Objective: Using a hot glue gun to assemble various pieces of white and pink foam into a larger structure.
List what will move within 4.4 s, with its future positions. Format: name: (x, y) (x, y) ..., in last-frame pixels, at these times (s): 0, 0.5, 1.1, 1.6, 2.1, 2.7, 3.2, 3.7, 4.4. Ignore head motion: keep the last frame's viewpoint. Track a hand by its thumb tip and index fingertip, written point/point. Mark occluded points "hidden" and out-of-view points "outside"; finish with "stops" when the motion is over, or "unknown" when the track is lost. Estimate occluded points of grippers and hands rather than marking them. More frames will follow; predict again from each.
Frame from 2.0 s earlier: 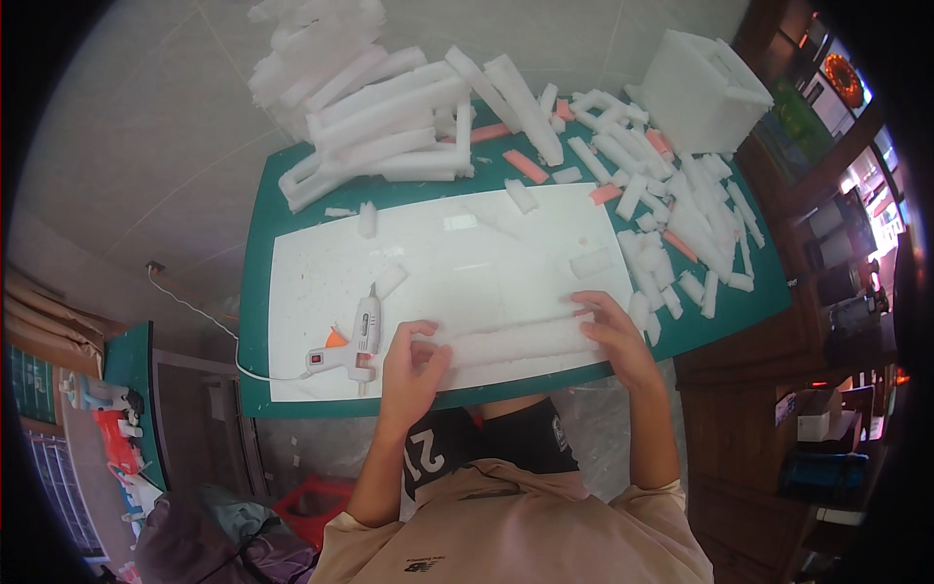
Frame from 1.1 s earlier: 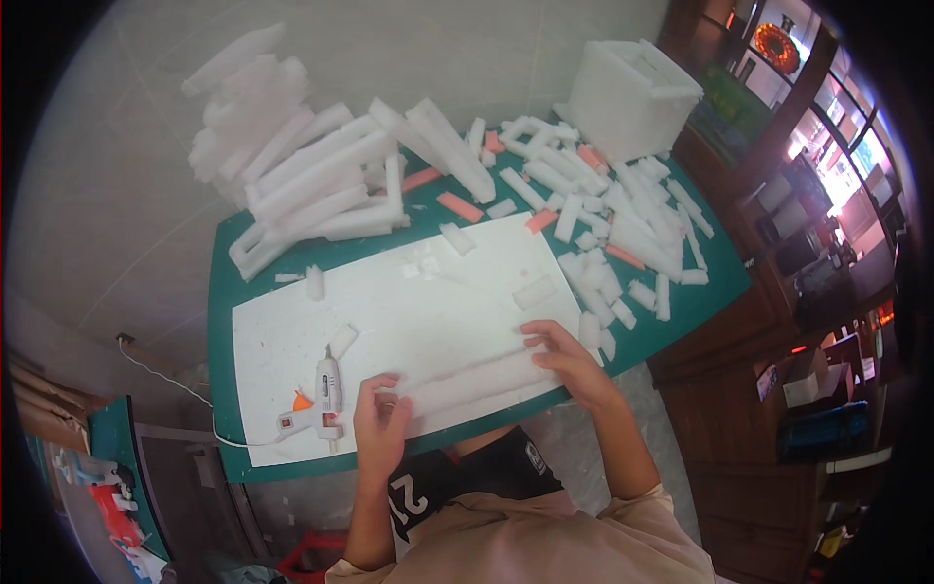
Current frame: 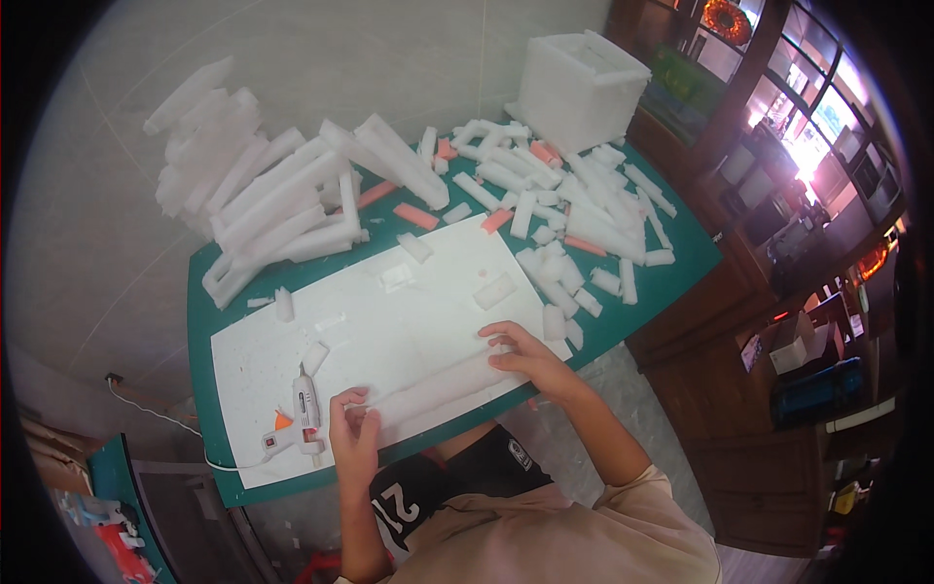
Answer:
long white foam rectangular frame: (439, 394) (445, 394) (447, 394) (444, 395) (448, 401) (447, 403) (446, 407) (450, 404) (453, 409)
left hand: (374, 416)/(362, 402) (379, 414)/(365, 400) (383, 416)/(368, 401) (382, 417)/(368, 401) (390, 435)/(370, 405) (397, 451)/(370, 410) (389, 452)/(359, 408) (392, 441)/(364, 404) (390, 439)/(366, 410)
right hand: (492, 362)/(481, 335) (497, 362)/(486, 336) (500, 364)/(488, 334) (498, 366)/(486, 335) (507, 380)/(497, 337) (514, 393)/(499, 338) (521, 390)/(503, 342) (521, 382)/(509, 364) (541, 359)/(544, 364)

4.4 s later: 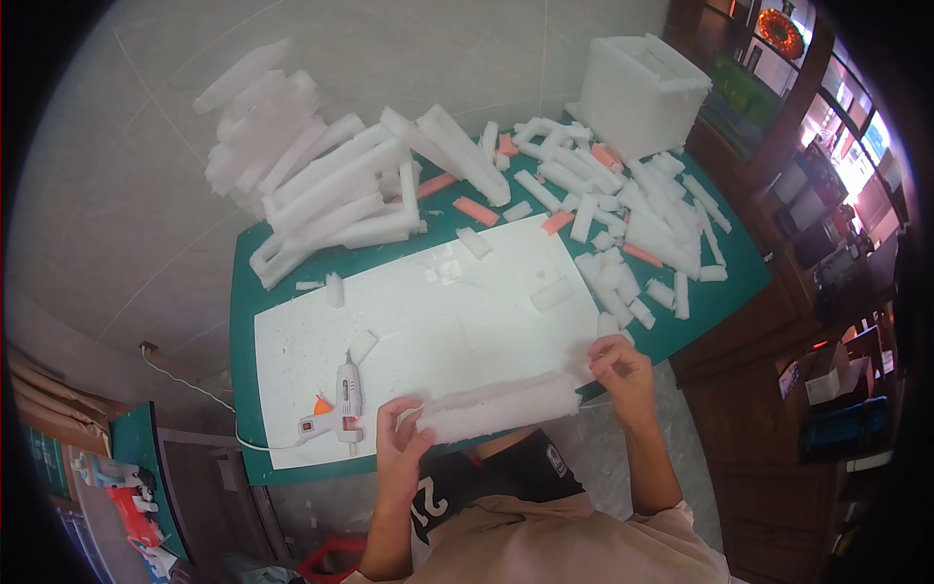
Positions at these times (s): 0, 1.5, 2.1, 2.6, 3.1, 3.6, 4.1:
left hand: (432, 433)/(410, 402) (432, 446)/(403, 403) stops
right hand: (592, 366)/(594, 371) (566, 414)/(560, 342) stops

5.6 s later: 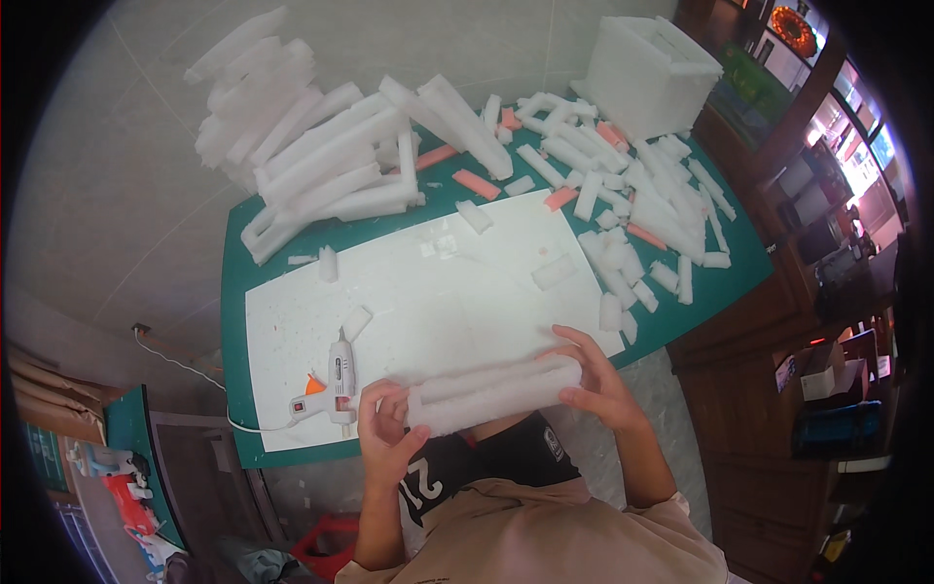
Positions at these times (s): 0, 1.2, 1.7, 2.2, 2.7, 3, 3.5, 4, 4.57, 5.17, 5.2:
left hand: (428, 433)/(395, 387) (425, 436)/(392, 391) (425, 440)/(392, 394) (425, 437)/(393, 394) (427, 436)/(394, 393) (426, 437)/(392, 395) (425, 438)/(390, 397) (416, 439)/(380, 392) (403, 428)/(375, 392) (417, 416)/(390, 386) (417, 416)/(390, 386)
right hand: (560, 401)/(554, 330) (561, 403)/(555, 343) (561, 406)/(555, 343) (558, 405)/(554, 342) (556, 403)/(554, 345) (558, 403)/(555, 343) (557, 402)/(555, 345) (562, 396)/(552, 334) (570, 384)/(559, 354) (568, 371)/(566, 361) (569, 370)/(567, 361)

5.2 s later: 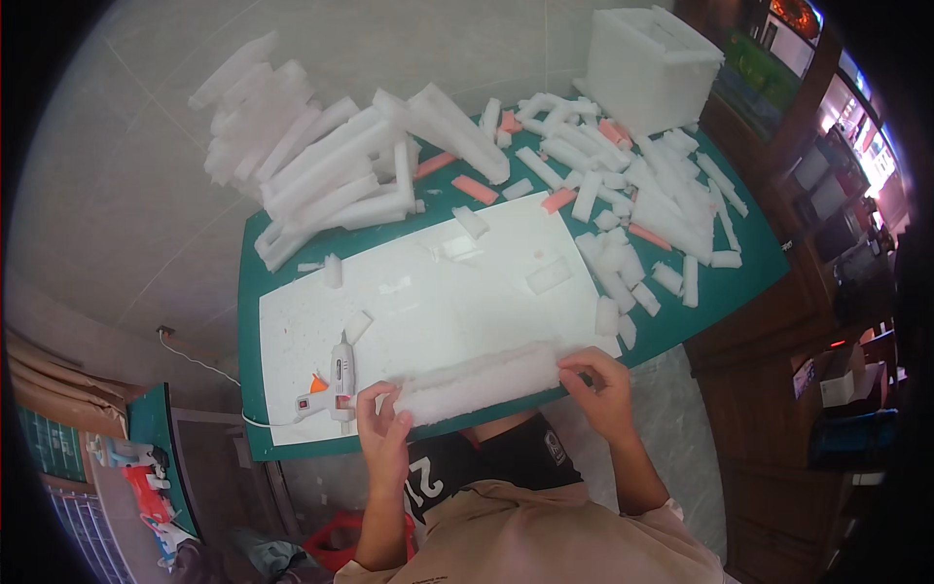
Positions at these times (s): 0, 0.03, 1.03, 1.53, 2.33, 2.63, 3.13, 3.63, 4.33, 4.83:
left hand: (409, 415)/(387, 386) (410, 415)/(387, 386) (416, 418)/(388, 388) (415, 417)/(390, 389) (411, 428)/(387, 388) (415, 426)/(392, 379) (421, 423)/(399, 370) stops
right hand: (562, 375)/(560, 365) (562, 375)/(561, 365) (566, 364)/(566, 367) (560, 371)/(563, 334) (536, 395)/(546, 324) (535, 390)/(542, 327) (538, 390)/(540, 324) (537, 387)/(538, 330) stops

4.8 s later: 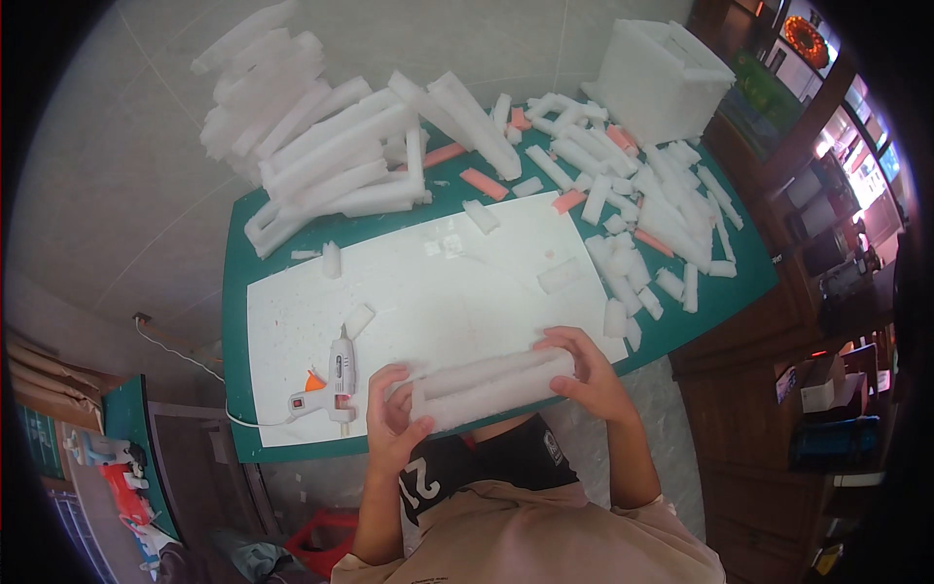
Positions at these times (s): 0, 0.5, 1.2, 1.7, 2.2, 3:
long white foam rectangular frame: (490, 387) (491, 387) (469, 384) (489, 399) (485, 394) (478, 384)
left hand: (434, 422)/(403, 371) (436, 421)/(404, 372) (412, 422)/(381, 382) (432, 460)/(385, 404) (421, 452)/(382, 398) (410, 428)/(379, 386)
right hand: (547, 387)/(548, 332) (549, 387)/(545, 338) (568, 367)/(558, 327) (570, 414)/(552, 335) (553, 406)/(545, 331) (539, 383)/(537, 332)

